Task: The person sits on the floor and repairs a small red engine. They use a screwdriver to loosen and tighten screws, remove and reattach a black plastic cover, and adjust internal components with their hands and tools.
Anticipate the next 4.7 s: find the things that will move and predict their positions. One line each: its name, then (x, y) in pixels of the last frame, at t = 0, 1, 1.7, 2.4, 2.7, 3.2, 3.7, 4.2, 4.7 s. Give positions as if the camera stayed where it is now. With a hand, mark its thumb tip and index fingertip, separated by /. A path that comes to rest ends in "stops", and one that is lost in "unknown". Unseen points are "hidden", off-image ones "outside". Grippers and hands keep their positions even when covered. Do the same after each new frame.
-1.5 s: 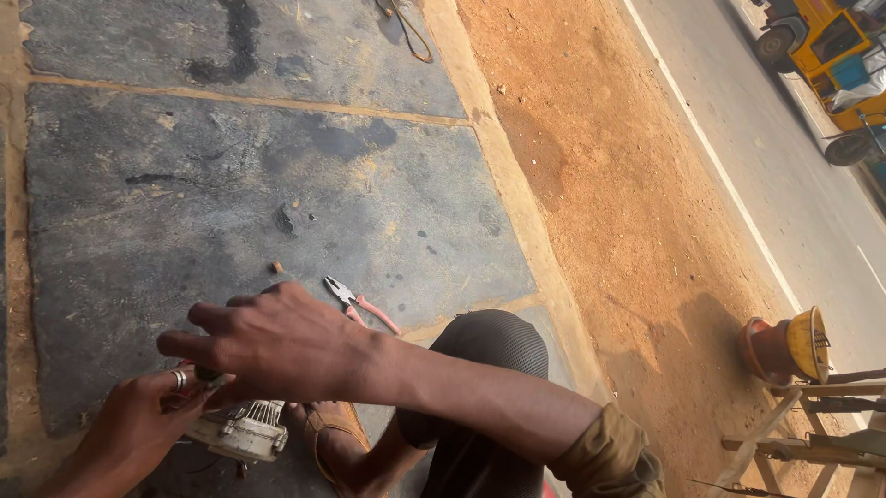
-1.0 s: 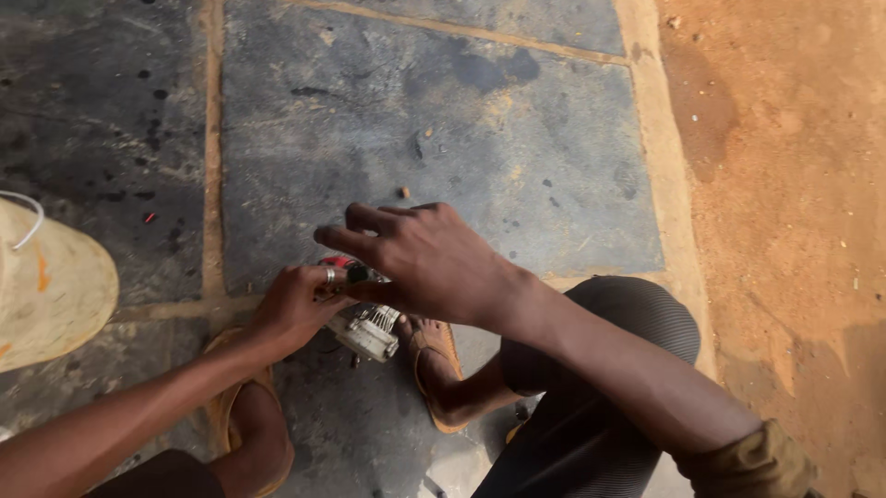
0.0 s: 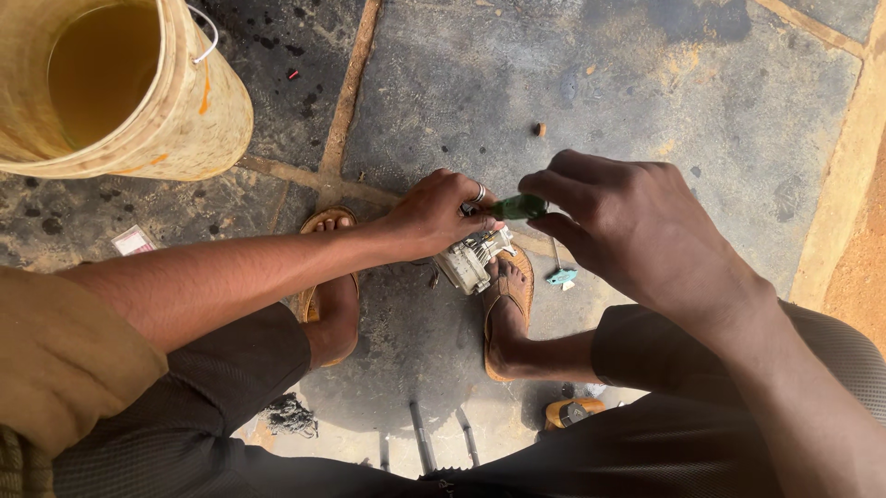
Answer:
green screwdriver handle: (521, 208) (515, 196) (560, 166) (568, 175) (532, 202) (521, 229) (527, 236) (569, 179) (588, 191)
yellow-sleeved screwdriver shaft: (486, 212) (482, 207) (518, 173) (443, 92) (471, 73) (488, 95) (518, 161) (506, 126) (538, 197)
left hand: (494, 226)/(494, 222) (502, 222)/(491, 220) (518, 175)/(516, 177) (447, 80)/(450, 59) (465, 21)/outside (499, 78)/(490, 46) (543, 175)/(520, 140) (502, 127)/(484, 115) (428, 237)/(430, 206)
right hand: (507, 222)/(528, 198) (523, 213)/(550, 197) (571, 161)/(582, 154) (573, 208)/(574, 160) (539, 230)/(541, 192) (524, 245)/(522, 208) (531, 248)/(528, 216) (566, 205)/(563, 168) (585, 200)/(571, 195)

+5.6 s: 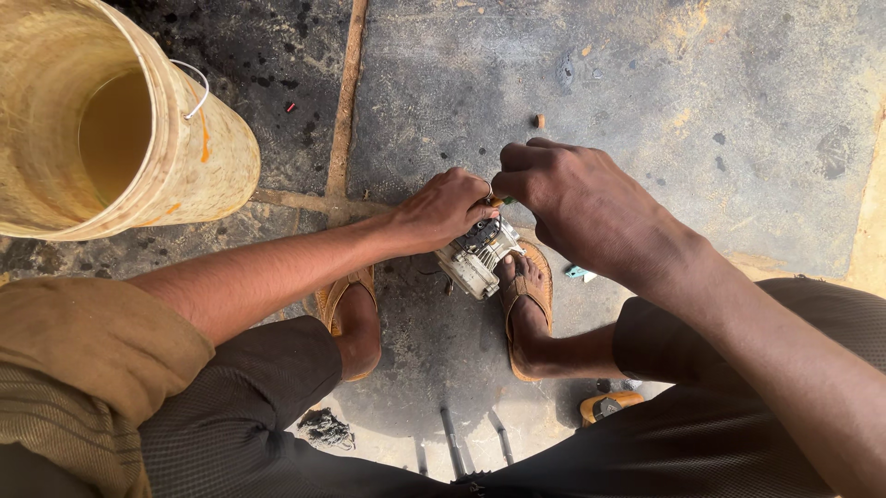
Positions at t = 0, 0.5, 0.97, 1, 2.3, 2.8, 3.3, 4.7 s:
small red and silver engine: (475, 249) (475, 247) (464, 235) (466, 233) (469, 231) (465, 226) stops
green screwdriver handle: (507, 198) hidden hidden hidden hidden hidden (561, 170) (548, 172)
yellow-sleeved screwdriver shaft: (491, 202) (488, 199) hidden hidden (494, 202) (512, 197) (526, 187) (517, 188)
left hand: (497, 214)/(476, 221) (475, 224)/(466, 217) (426, 253)/(428, 172) (436, 257)/(430, 171) (518, 233)/(465, 185) (521, 232)/(473, 190) (523, 233)/(476, 189) (526, 227)/(476, 184)
right hand: (546, 194)/(490, 188) (532, 196)/(491, 193) (507, 175)/(508, 192) (505, 176)/(510, 194) (525, 191)/(495, 178) (568, 196)/(558, 193) (566, 185)/(560, 173) (553, 183)/(544, 170)

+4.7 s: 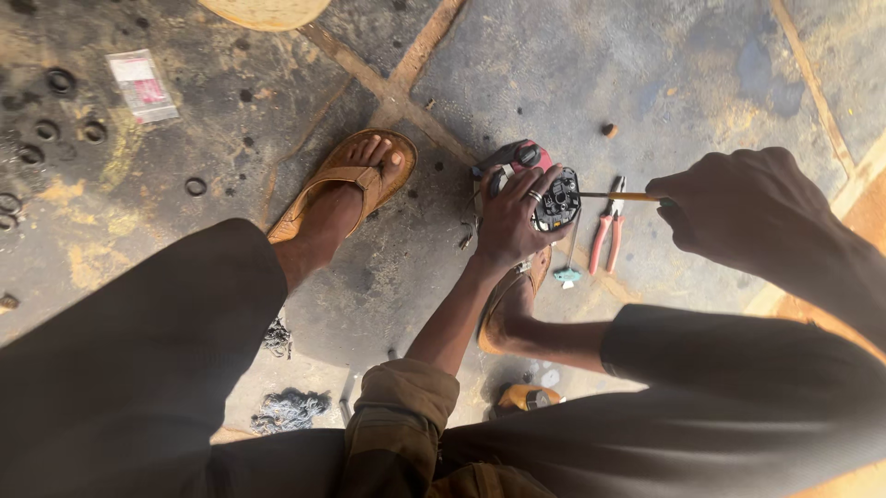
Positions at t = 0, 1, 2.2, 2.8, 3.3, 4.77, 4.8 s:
green screwdriver handle: (670, 199) hidden hidden hidden (632, 210) hidden hidden
yellow-sleeved screwdriver shaft: (627, 196) (600, 214) (581, 211) (583, 209) (594, 207) stops
right hand: (673, 212)/(661, 195) (639, 221)/(645, 223) (658, 239)/(626, 224) (640, 219)/(618, 199) (617, 213)/(651, 217) (668, 222)/(632, 196) (672, 220)/(635, 195)

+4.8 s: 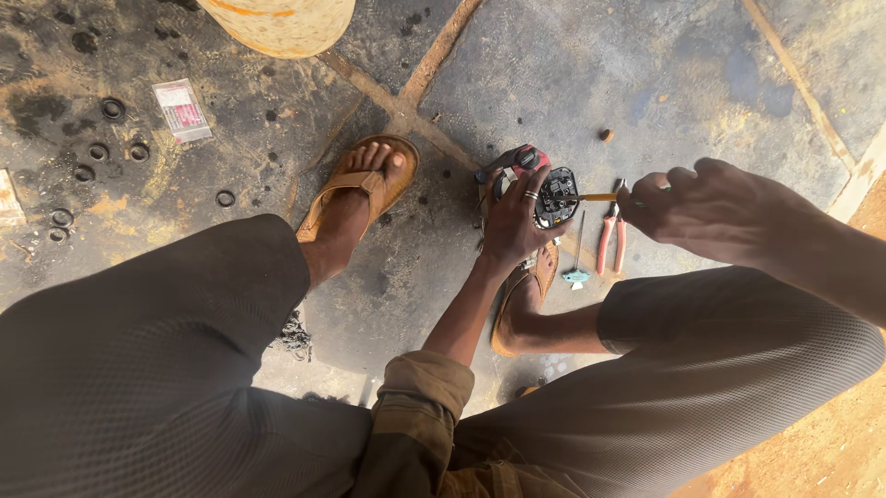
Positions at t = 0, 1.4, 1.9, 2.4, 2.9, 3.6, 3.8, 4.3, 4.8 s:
green screwdriver handle: hidden (640, 197) (647, 205) (653, 186) (728, 210) (594, 303) (549, 305) stops
yellow-sleeved screwdriver shaft: (595, 198) (598, 192) (602, 196) (601, 191) (654, 190) (599, 279) (570, 278) stops
left hand: (577, 220)/(549, 153) (580, 226)/(551, 165) (580, 223)/(552, 163) (578, 226)/(551, 163) (580, 223)/(552, 155) (552, 233)/(551, 157) (537, 229)/(544, 159) (550, 217)/(535, 147) (511, 140)/(512, 146)
right hand: (666, 204)/(629, 183) (644, 210)/(637, 198) (646, 215)/(640, 210) (660, 211)/(642, 197) (705, 215)/(694, 197) (617, 355)/(616, 348) (616, 333)/(616, 326) (659, 278)/(659, 269) (784, 210)/(787, 178)

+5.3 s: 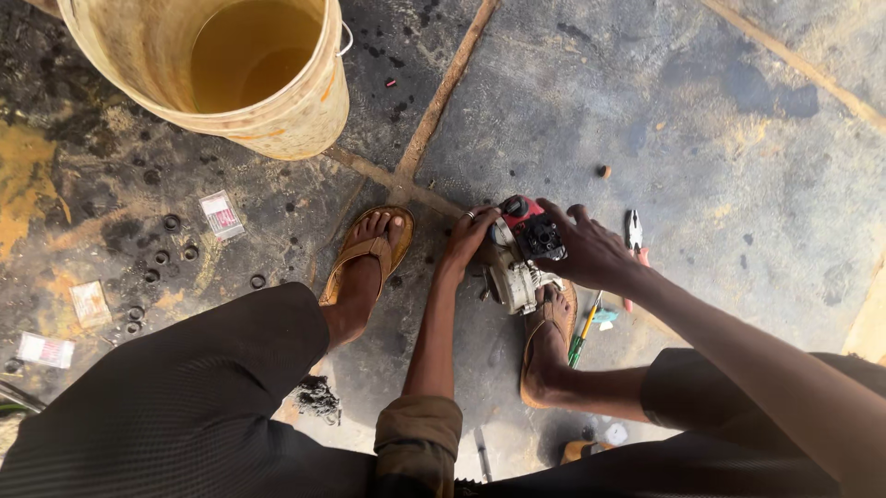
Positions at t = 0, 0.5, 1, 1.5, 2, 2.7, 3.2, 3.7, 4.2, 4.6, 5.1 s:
small red and silver engine: (518, 253) (507, 255) (480, 218) (515, 223) (522, 228) (515, 227) stops
left hand: (501, 203)/(503, 201) (493, 216)/(486, 208) (497, 236)/(464, 180) (543, 241)/(516, 185) (545, 190)/(523, 180) (558, 197)/(537, 169) (555, 198)/(536, 180) (554, 198)/(538, 180) (556, 199)/(536, 177) (554, 200)/(535, 180) (568, 214)/(552, 196)
right hand: (525, 269)/(539, 196) (505, 261)/(519, 211) (509, 263)/(514, 211) (540, 257)/(553, 219) (534, 219)/(551, 214) (548, 228)/(552, 221) (548, 225)/(547, 222) (546, 225)/(548, 222) (549, 233)/(552, 228) (549, 237)/(538, 245) (562, 218)/(547, 244)

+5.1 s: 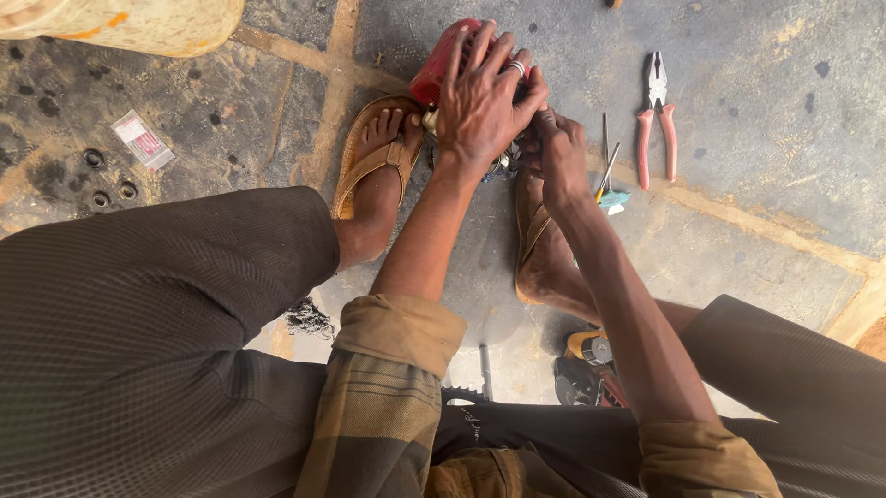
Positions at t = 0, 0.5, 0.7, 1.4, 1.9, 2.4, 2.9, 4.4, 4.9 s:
small red and silver engine: (478, 94) (480, 100) (483, 100) (493, 105) (492, 102) stops
left hand: (550, 67)/(530, 44) (542, 69)/(524, 53) (552, 73)/(535, 55) stops
right hand: (536, 74)/(520, 116) (530, 100)/(536, 115) (539, 125)/(548, 118) (570, 124)/(558, 116) (545, 131)/(551, 124) (550, 153)/(545, 139) (587, 93)/(571, 90) (577, 99)/(584, 74) (549, 147)/(530, 127)

